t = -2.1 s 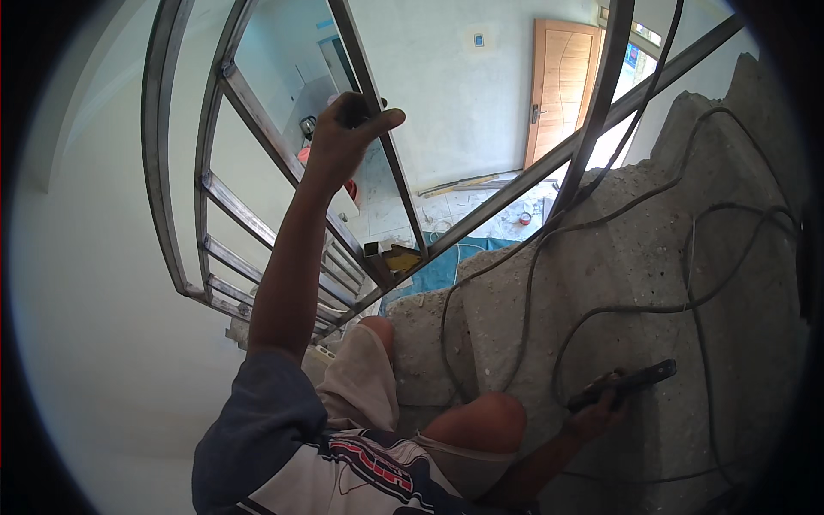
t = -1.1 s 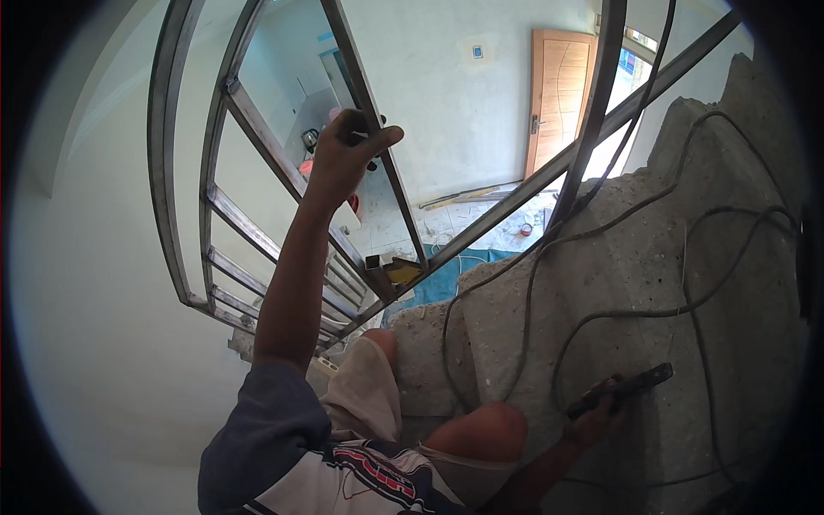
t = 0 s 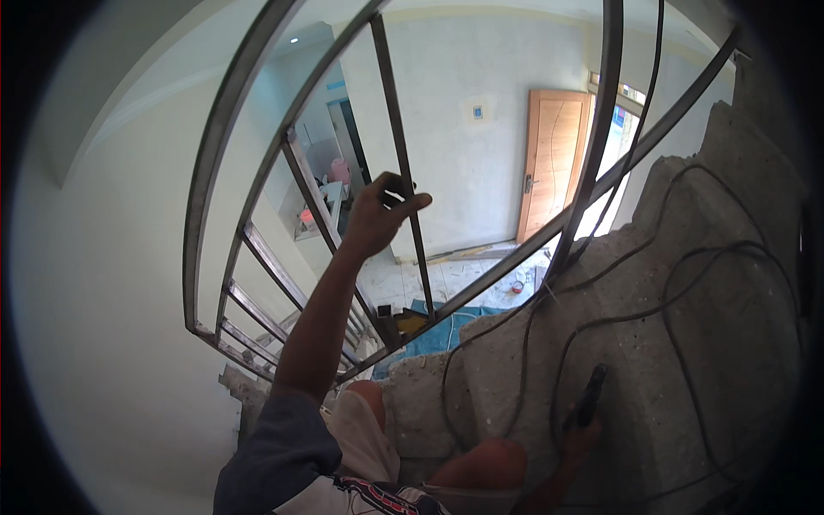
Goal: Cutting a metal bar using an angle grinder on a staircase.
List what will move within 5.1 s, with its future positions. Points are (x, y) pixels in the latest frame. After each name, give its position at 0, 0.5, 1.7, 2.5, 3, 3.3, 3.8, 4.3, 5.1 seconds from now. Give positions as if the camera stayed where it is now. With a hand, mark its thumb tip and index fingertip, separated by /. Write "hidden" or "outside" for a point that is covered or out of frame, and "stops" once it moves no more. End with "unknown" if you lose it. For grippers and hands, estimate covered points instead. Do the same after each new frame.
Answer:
rectangular steel bar: (406, 175) (411, 170) (403, 185) (421, 246) (420, 265) (419, 277) (417, 295) (417, 272) (417, 270)
black welding electrode holder: (591, 395) (594, 399) (582, 408) (567, 389) stops
right hand: (570, 407)/(583, 404) (573, 409)/(591, 406) (564, 437)/(574, 435) (560, 381)/(576, 360) (550, 352)/(563, 342) (463, 267)/(472, 251) (410, 242)/(417, 230) (415, 246)/(421, 232) (417, 248)/(422, 234)

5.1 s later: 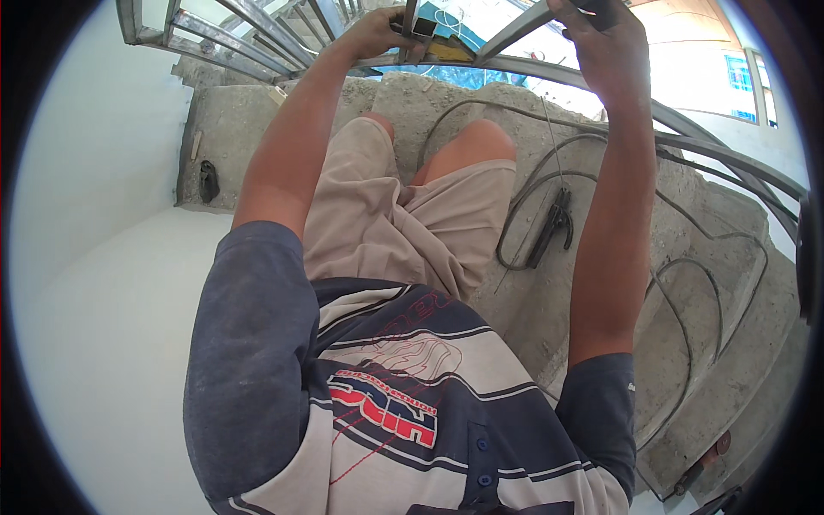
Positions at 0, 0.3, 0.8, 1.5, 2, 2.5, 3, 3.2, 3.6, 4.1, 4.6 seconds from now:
rectangular steel bar: (530, 18) (530, 18) outside outside outside outside outside outside outside outside outside
right hand: (557, 1)/outside outside (532, 16)/outside stops

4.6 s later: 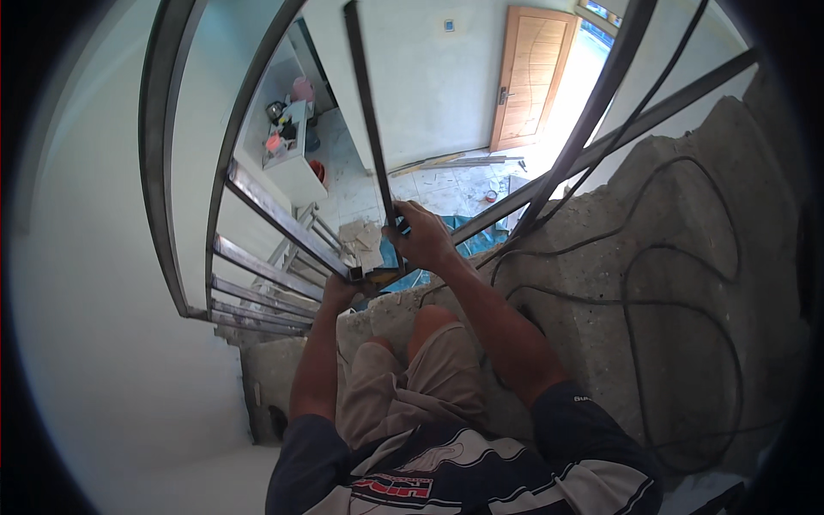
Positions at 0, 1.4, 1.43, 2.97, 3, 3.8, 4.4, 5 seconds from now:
rectangular steel bar: (377, 148) (419, 151) (427, 150) (711, 243) (722, 248) (787, 228) hidden hidden
left hand: (366, 286)/(356, 271) (387, 298)/(385, 260) (385, 296)/(384, 260) (675, 302)/(644, 271) (692, 295)/(663, 263) (778, 228)/(764, 207) unknown
right hand: (386, 232)/(392, 210) (397, 226)/(410, 215) (400, 225)/(413, 215) (626, 455)/(625, 453) (653, 468)/(649, 472) unknown

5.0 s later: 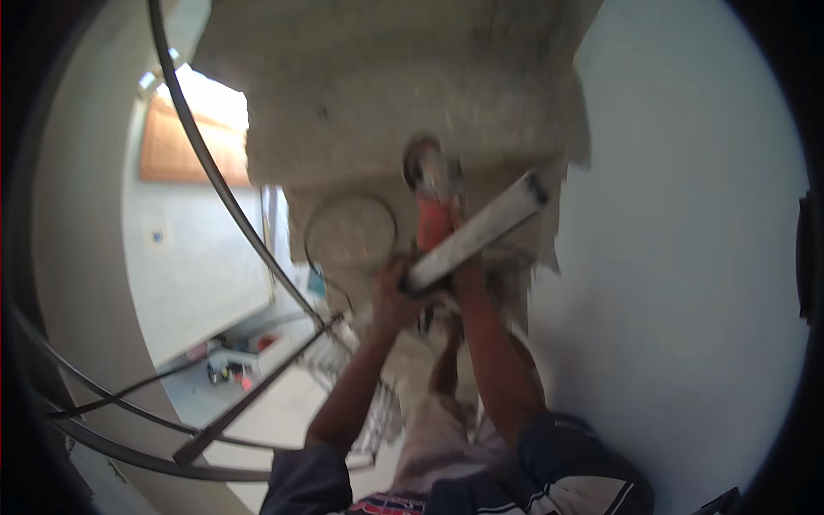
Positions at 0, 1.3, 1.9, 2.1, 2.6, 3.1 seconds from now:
rectangular steel bar: (466, 239) (352, 162) (376, 151) stops
red and black angle grinder: (436, 219) (467, 196) (447, 135) (446, 132) (442, 126) (439, 116)
left hand: (444, 293)/(414, 256) (378, 198)/(359, 212) (397, 185)/(372, 202) stops
right hand: (463, 211)/(444, 204) (447, 209)/(473, 179) (431, 144)/(458, 121) (425, 139)/(447, 120) (423, 136)/(441, 115) (420, 128)/(439, 109)

